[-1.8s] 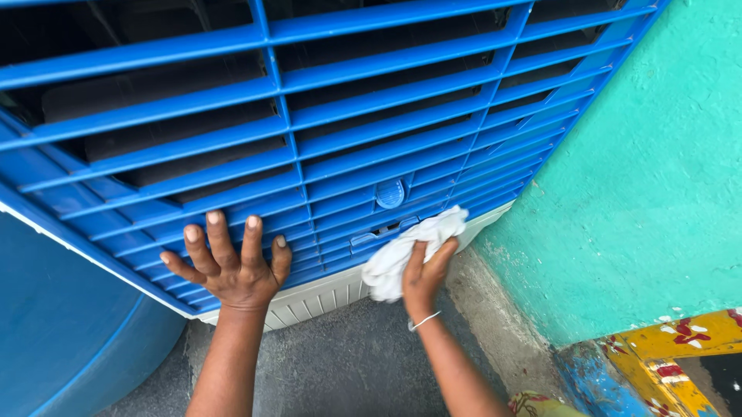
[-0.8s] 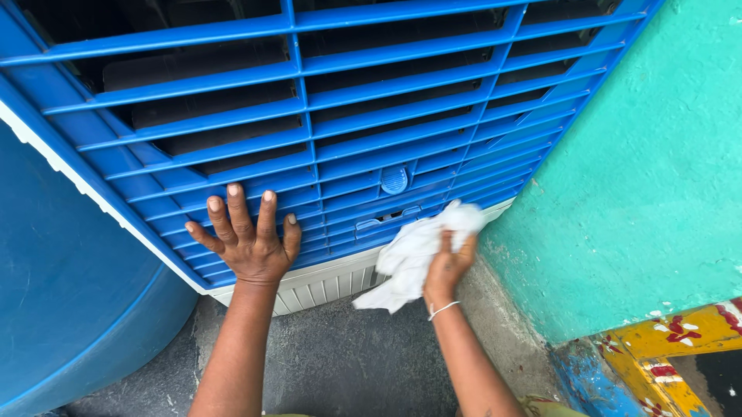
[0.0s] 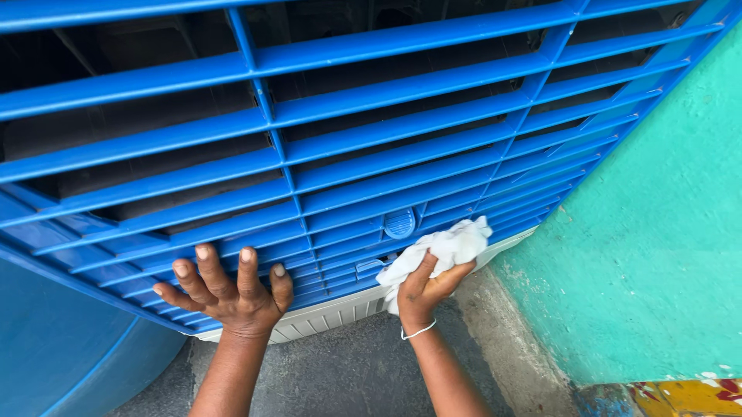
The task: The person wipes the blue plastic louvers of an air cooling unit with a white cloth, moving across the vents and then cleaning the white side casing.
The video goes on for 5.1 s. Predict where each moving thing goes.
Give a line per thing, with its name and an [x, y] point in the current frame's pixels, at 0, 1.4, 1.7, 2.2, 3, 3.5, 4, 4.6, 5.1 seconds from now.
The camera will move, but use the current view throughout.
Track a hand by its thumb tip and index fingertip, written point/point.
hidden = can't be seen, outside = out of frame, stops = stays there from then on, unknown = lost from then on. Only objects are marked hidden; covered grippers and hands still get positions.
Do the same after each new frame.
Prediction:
white cloth: [438, 255] [571, 180] [447, 228] [552, 189] [535, 212] [446, 248] [541, 213] [484, 243] [501, 220]
right hand: [439, 249]/[482, 237] [605, 152]/[624, 149] [468, 211]/[499, 194] [582, 156]/[604, 152] [549, 184]/[583, 170] [458, 235]/[490, 209] [561, 194]/[590, 167] [495, 220]/[516, 191] [487, 227]/[524, 201]

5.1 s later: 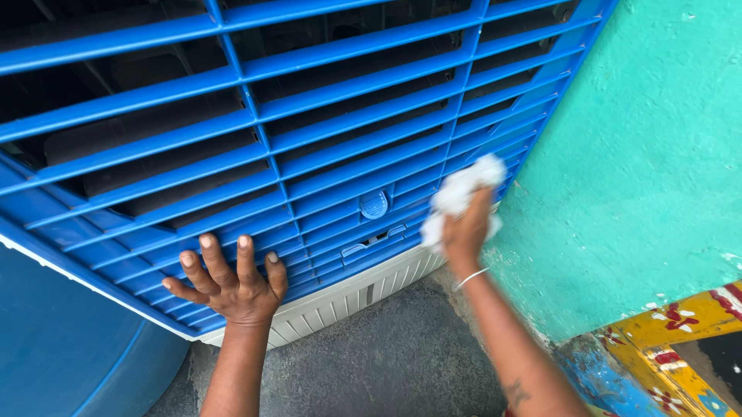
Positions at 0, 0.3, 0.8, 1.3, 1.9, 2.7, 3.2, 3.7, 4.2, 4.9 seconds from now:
white cloth: [461, 199] [434, 231] [483, 204] [442, 228] [470, 209] [457, 257] [455, 255] [470, 243] [458, 173] [519, 141]
left hand: [270, 257]/[243, 234] [269, 257]/[239, 234] [269, 255]/[241, 233] [268, 256]/[239, 234] [269, 254]/[240, 232] [269, 254]/[243, 231] [269, 253]/[242, 231] [269, 253]/[241, 231] [268, 256]/[239, 232] [238, 231]/[209, 200]
right hand: [451, 207]/[478, 179] [439, 215]/[449, 201] [474, 194]/[496, 174] [442, 225]/[444, 211] [458, 210]/[477, 191] [459, 238]/[498, 185] [457, 233]/[486, 188] [477, 218]/[507, 183] [419, 189]/[452, 155] [517, 119]/[556, 101]

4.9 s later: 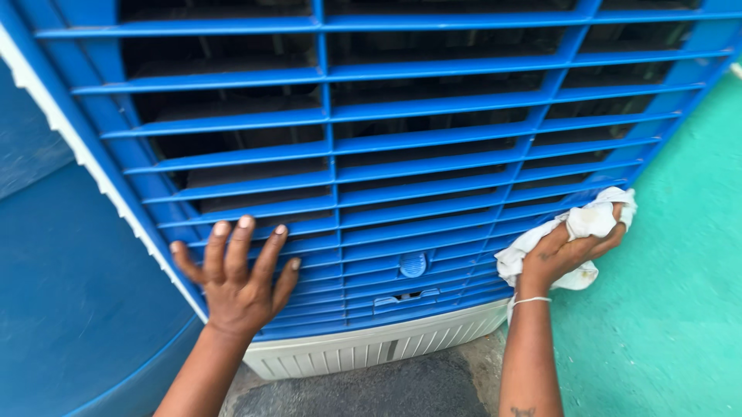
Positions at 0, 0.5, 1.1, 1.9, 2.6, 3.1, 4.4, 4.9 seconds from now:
white cloth: [565, 235] [456, 255] [361, 301] [409, 292] [377, 293] [349, 289] [387, 323] [390, 310]
right hand: [565, 214]/[608, 205] [424, 261]/[448, 241] [352, 302]/[384, 253] [413, 272]/[447, 237] [390, 277]/[414, 240] [314, 307]/[344, 260] [386, 316]/[404, 293] [405, 278]/[406, 268]

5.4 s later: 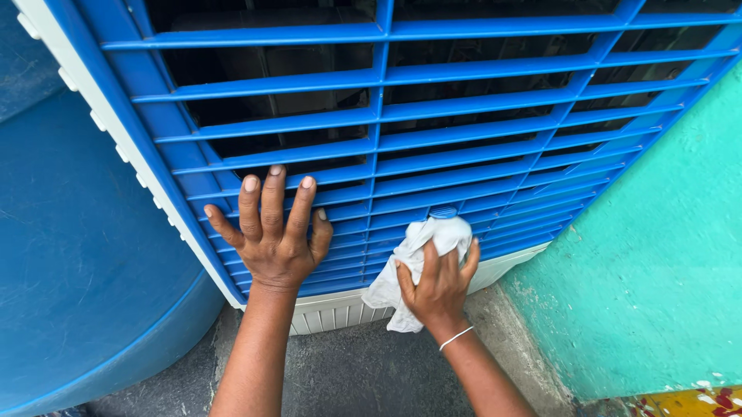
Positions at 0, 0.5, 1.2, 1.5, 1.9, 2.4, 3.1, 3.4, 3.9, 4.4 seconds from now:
white cloth: [415, 266] [418, 280] [505, 323] [526, 333] [434, 284] [556, 225] [393, 259] [405, 317] [408, 305] [481, 295]
left hand: [316, 208]/[312, 179] [316, 208]/[311, 178] [462, 306]/[453, 264] [448, 313]/[456, 302] [421, 262]/[431, 240] [339, 222]/[331, 213] [315, 231]/[290, 205] stops
right hand: [397, 259]/[425, 237] [419, 274]/[429, 254] [629, 252]/[575, 265] outside/[615, 258] [440, 322]/[449, 230] [544, 233]/[575, 190] [387, 247]/[392, 204] [427, 274]/[430, 238] [423, 278]/[436, 226] [490, 217]/[513, 185]

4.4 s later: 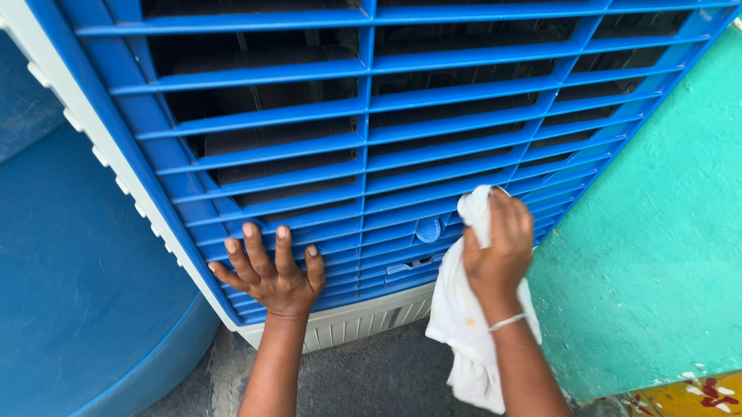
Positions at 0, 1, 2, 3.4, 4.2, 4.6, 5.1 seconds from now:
white cloth: [473, 301] [475, 257] [530, 226] [414, 238] [485, 217] [410, 253] [468, 227]
right hand: [477, 226]/[495, 195] [416, 231]/[421, 210] [528, 208]/[552, 212] [388, 242]/[385, 224] [442, 200]/[469, 194] [387, 221]/[401, 204] [428, 197]/[445, 187]

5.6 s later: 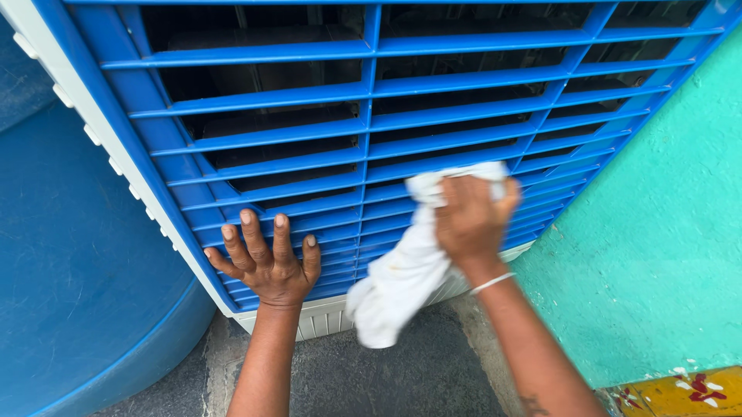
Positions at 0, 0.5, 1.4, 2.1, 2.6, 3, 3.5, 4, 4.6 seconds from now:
white cloth: [415, 255] [416, 219] [443, 206] [478, 192] [407, 263] [476, 229] [450, 247] [472, 295] [526, 261]
left hand: [308, 239]/[281, 214] [306, 239]/[280, 214] [306, 237]/[278, 213] [305, 238]/[278, 214] [306, 240]/[279, 216] [306, 239]/[279, 215] [305, 237]/[278, 213] [330, 233]/[300, 218] [485, 381]/[446, 291]
right hand: [434, 190]/[438, 178] [396, 216]/[398, 195] [360, 187]/[387, 173] [407, 178]/[448, 163] [408, 251]/[410, 230] [439, 246]/[449, 224] [439, 235]/[446, 220] [499, 273]/[503, 241] [644, 307]/[578, 213]

